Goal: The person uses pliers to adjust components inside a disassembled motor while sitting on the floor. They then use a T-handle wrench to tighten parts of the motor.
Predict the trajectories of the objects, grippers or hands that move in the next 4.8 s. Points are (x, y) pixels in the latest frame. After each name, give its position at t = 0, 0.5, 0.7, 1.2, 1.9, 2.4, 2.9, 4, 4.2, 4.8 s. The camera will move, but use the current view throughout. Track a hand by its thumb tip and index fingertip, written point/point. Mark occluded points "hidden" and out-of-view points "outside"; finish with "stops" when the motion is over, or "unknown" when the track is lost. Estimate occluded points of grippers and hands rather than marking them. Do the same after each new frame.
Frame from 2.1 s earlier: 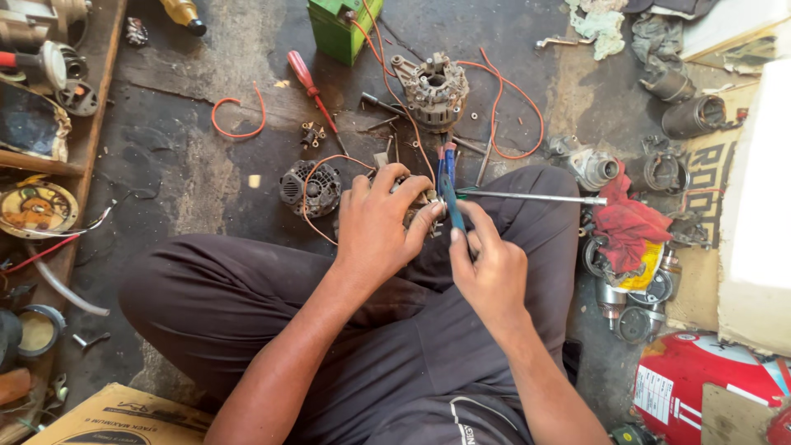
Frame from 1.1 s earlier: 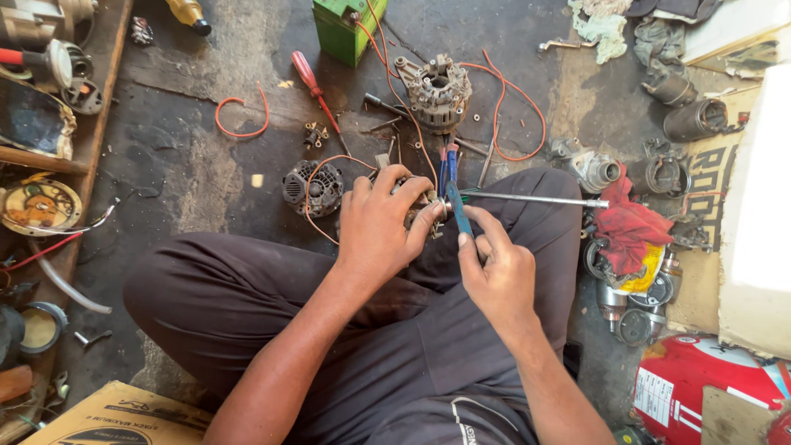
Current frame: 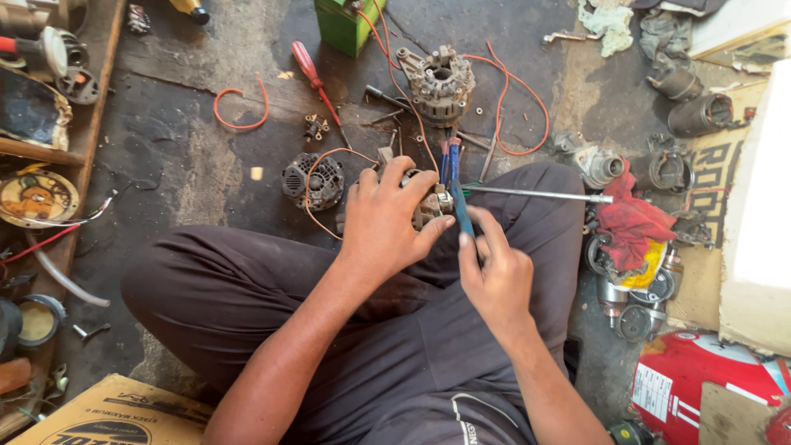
opened motor body with mounting lug: (408, 201) (419, 204) (419, 205) (422, 203) (426, 200) (437, 206) (433, 205) stops
left hand: (446, 226)/(431, 179) (459, 228)/(443, 180) (458, 228)/(444, 184) (453, 219)/(441, 183) (453, 209)/(443, 182) (466, 230)/(451, 189) (464, 224)/(451, 188) (454, 204)/(444, 179) (456, 208)/(445, 182) (456, 211)/(445, 186)
right hand: (465, 236)/(471, 209) (478, 230)/(482, 203) (473, 225)/(478, 201) (468, 230)/(473, 208) (465, 221)/(472, 199) (475, 225)/(483, 202) (474, 224)/(481, 201) (469, 231)/(478, 210) (469, 219)/(476, 198) (471, 220)/(477, 200)

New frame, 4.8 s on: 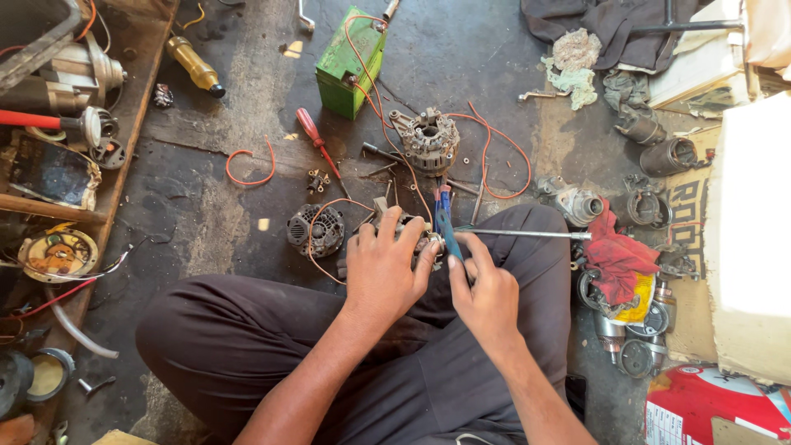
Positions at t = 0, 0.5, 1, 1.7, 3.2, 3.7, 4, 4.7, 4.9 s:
flat blue metal blade: (452, 244) (454, 249) (454, 255) (458, 253) (458, 256) (456, 263) (454, 252) stops
opened motor body with mounting lug: (403, 240) (406, 243) (406, 243) (415, 246) (417, 249) (412, 248) stops
left hand: (435, 248)/(421, 221) (445, 271)/(421, 226) (441, 273)/(428, 232) (448, 268)/(434, 231) (441, 275)/(427, 231) (439, 274)/(424, 230) (439, 275)/(425, 231) (438, 275)/(423, 232) (437, 275)/(418, 232)
right hand: (454, 259)/(459, 236) (457, 266)/(460, 243) (457, 272)/(461, 251) (461, 271)/(465, 250) (460, 275)/(465, 253) (458, 280)/(466, 256) (454, 271)/(463, 246) (455, 276)/(460, 253) (454, 274)/(459, 252)

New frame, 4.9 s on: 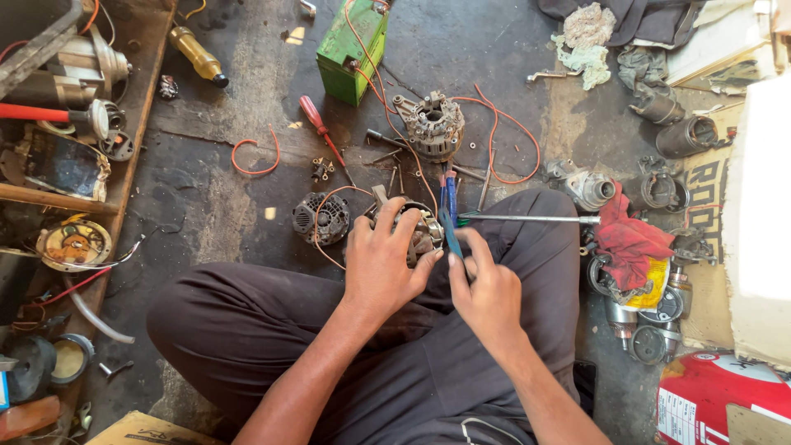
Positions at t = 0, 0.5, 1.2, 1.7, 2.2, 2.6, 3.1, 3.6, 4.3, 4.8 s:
left hand: (436, 257)/(416, 213) (435, 258)/(417, 212) (438, 244)/(424, 210) (435, 241)/(424, 212) stops

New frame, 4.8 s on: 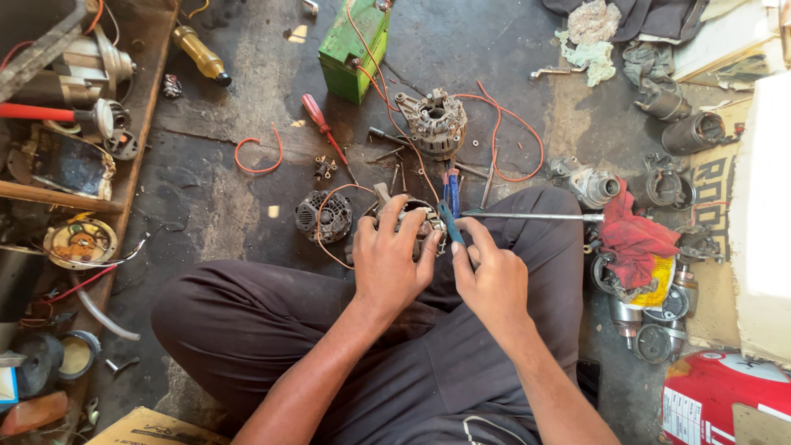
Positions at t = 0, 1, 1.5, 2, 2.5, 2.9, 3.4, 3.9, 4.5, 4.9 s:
left hand: (435, 235)/(422, 211) (431, 237)/(419, 212) (445, 255)/(431, 210) (431, 241)/(413, 210) (431, 261)/(408, 217) stops

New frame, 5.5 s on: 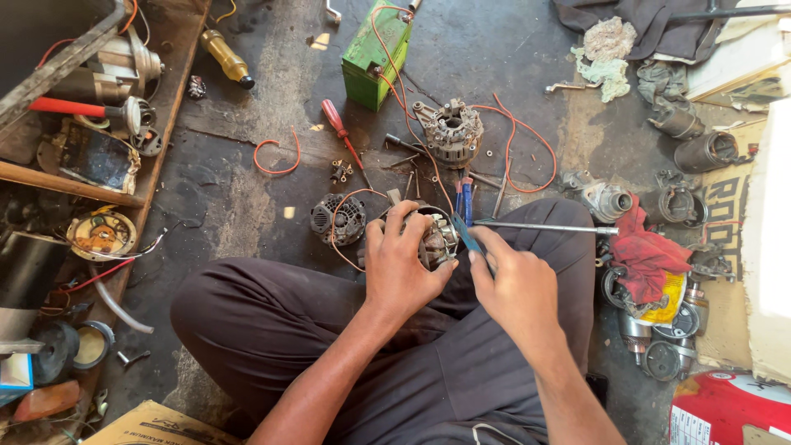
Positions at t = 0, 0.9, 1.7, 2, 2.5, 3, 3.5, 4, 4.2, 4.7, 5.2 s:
left hand: (449, 264)/(430, 224) (451, 264)/(432, 221) (454, 259)/(432, 219) (453, 260)/(433, 219) (450, 263)/(429, 219) (452, 249)/(436, 222) (452, 246)/(436, 220) stops

